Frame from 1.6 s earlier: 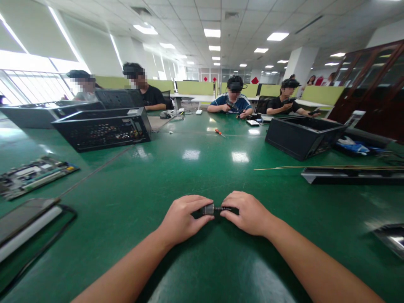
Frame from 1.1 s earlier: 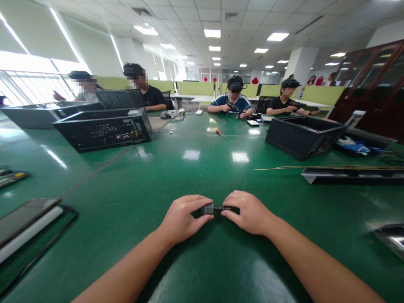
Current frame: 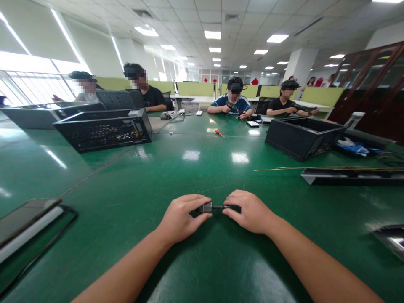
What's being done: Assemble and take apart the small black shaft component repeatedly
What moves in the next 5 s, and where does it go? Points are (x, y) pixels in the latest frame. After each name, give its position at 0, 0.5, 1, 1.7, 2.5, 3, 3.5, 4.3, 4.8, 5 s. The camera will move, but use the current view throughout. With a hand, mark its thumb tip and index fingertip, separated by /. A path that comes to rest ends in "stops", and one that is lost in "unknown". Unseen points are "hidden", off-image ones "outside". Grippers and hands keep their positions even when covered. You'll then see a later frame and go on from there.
black shaft with silver cylindrical head: (207, 207) (206, 206) (206, 206) (205, 205) (203, 200) (129, 212) (120, 221) stops
small black coil spring: (232, 207) (234, 206) (235, 205) (236, 204) (243, 204) (243, 205) (240, 215) (105, 190) (101, 205) (105, 207)
left hand: (209, 214)/(213, 203) (209, 213)/(211, 202) (208, 212)/(211, 201) (208, 212)/(211, 201) (207, 206)/(207, 196) (132, 217)/(133, 205) (178, 220)/(182, 202) (117, 194)/(109, 193) (105, 208)/(102, 207) unknown
right hand: (224, 211)/(223, 210) (225, 209)/(224, 208) (227, 209)/(225, 207) (228, 208)/(226, 207) (238, 212)/(239, 212) (239, 216)/(238, 214) (241, 229)/(233, 219) (236, 235)/(222, 222) (234, 230)/(223, 221) (234, 230)/(223, 221)

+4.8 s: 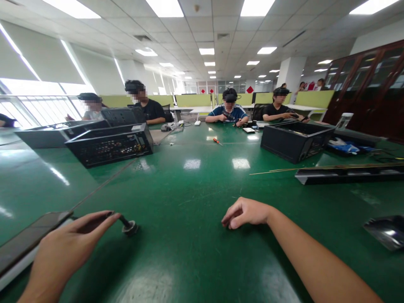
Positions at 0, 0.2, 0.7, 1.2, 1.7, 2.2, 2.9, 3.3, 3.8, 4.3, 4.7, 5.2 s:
black shaft with silver cylindrical head: (129, 226) (129, 226) (129, 226) (156, 217) (210, 213) (211, 208) (208, 206) (209, 208) (210, 210) (208, 212) stops
small black coil spring: (112, 214) (115, 215) (121, 219) (155, 210) (226, 211) (225, 211) (223, 208) (223, 210) (225, 212) stops
right hand: (231, 230)/(221, 223) (231, 230)/(221, 223) (232, 232)/(220, 223) (227, 230)/(219, 218) (219, 220)/(219, 213) (219, 215)/(219, 213) (216, 211)/(216, 210) (217, 212)/(217, 211) (218, 216)/(218, 214) stops

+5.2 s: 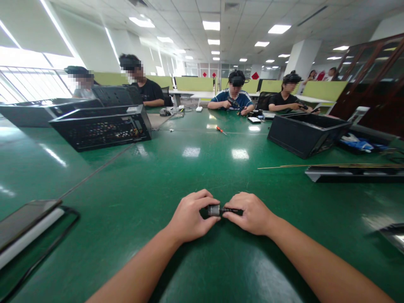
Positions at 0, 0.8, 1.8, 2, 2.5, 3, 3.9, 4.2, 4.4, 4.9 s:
black shaft with silver cylindrical head: (214, 210) (214, 209) (214, 209) (213, 208) (213, 208) (212, 207) (211, 206) (210, 205) stops
small black coil spring: (232, 210) (233, 210) (233, 209) (233, 208) (234, 208) (234, 207) (236, 206) stops
left hand: (216, 217)/(220, 207) (216, 216)/(220, 205) (215, 215)/(219, 204) (215, 214)/(219, 204) (215, 214)/(219, 204) (214, 213)/(218, 203) (213, 211)/(217, 202) (213, 211)/(217, 201) (212, 210)/(216, 200) (211, 208)/(215, 199)
right hand: (224, 215)/(222, 213) (224, 213)/(223, 212) (225, 213)/(224, 211) (224, 213)/(224, 211) (225, 213)/(225, 211) (226, 212)/(225, 210) (227, 210)/(227, 209) (228, 209)/(227, 207) stops

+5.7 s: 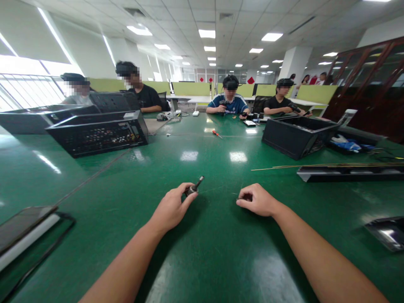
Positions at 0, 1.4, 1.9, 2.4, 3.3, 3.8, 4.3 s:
black shaft with silver cylindrical head: (193, 190) (114, 227) (114, 227) (160, 221) (211, 214) (211, 211) (211, 210)
small black coil spring: (245, 198) hidden hidden hidden (226, 213) stops
right hand: (236, 203)/(240, 206) (235, 236)/(218, 223) (237, 241)/(218, 224) (235, 239)/(215, 220) (219, 218)/(214, 214) (219, 215)/(216, 214) (219, 214)/(216, 214)

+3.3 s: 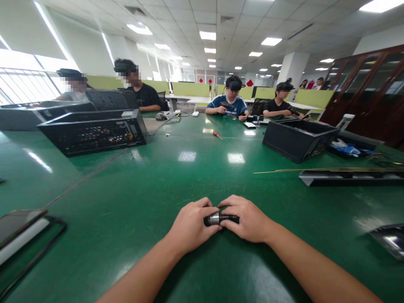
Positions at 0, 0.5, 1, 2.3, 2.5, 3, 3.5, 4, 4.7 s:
black shaft with silver cylindrical head: (214, 219) (214, 216) (214, 214) (213, 215) (213, 214) (212, 214) (212, 214) (211, 212) (210, 211)
left hand: (218, 225)/(222, 217) (216, 223)/(219, 214) (216, 221)/(219, 212) (216, 221)/(218, 212) (216, 221)/(218, 212) stops

